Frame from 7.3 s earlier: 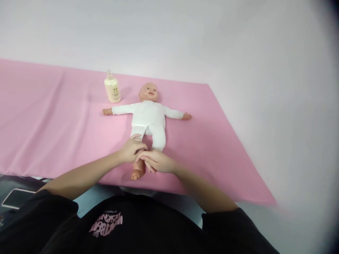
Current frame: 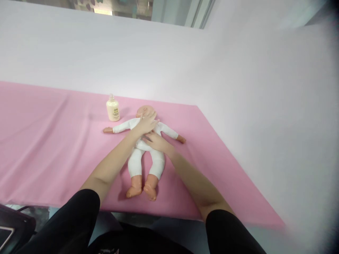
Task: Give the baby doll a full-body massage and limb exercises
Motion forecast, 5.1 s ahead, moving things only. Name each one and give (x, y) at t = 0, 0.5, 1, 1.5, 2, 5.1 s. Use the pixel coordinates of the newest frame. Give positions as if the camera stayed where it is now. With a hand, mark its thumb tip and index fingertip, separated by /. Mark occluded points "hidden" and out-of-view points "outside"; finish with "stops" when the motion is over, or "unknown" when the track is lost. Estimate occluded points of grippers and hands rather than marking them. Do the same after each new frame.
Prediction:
left hand: (157, 119)/(158, 111) (174, 124)/(170, 115) (159, 131)/(157, 124) (147, 132)/(150, 126) (148, 136)/(149, 127) unknown

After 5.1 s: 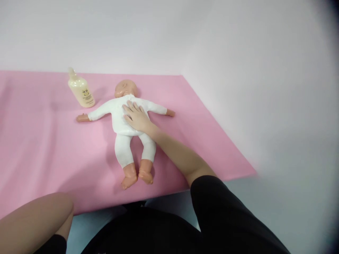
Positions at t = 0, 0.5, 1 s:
right hand: (125, 116)/(123, 106) (120, 127)/(116, 116) (132, 115)/(132, 105)

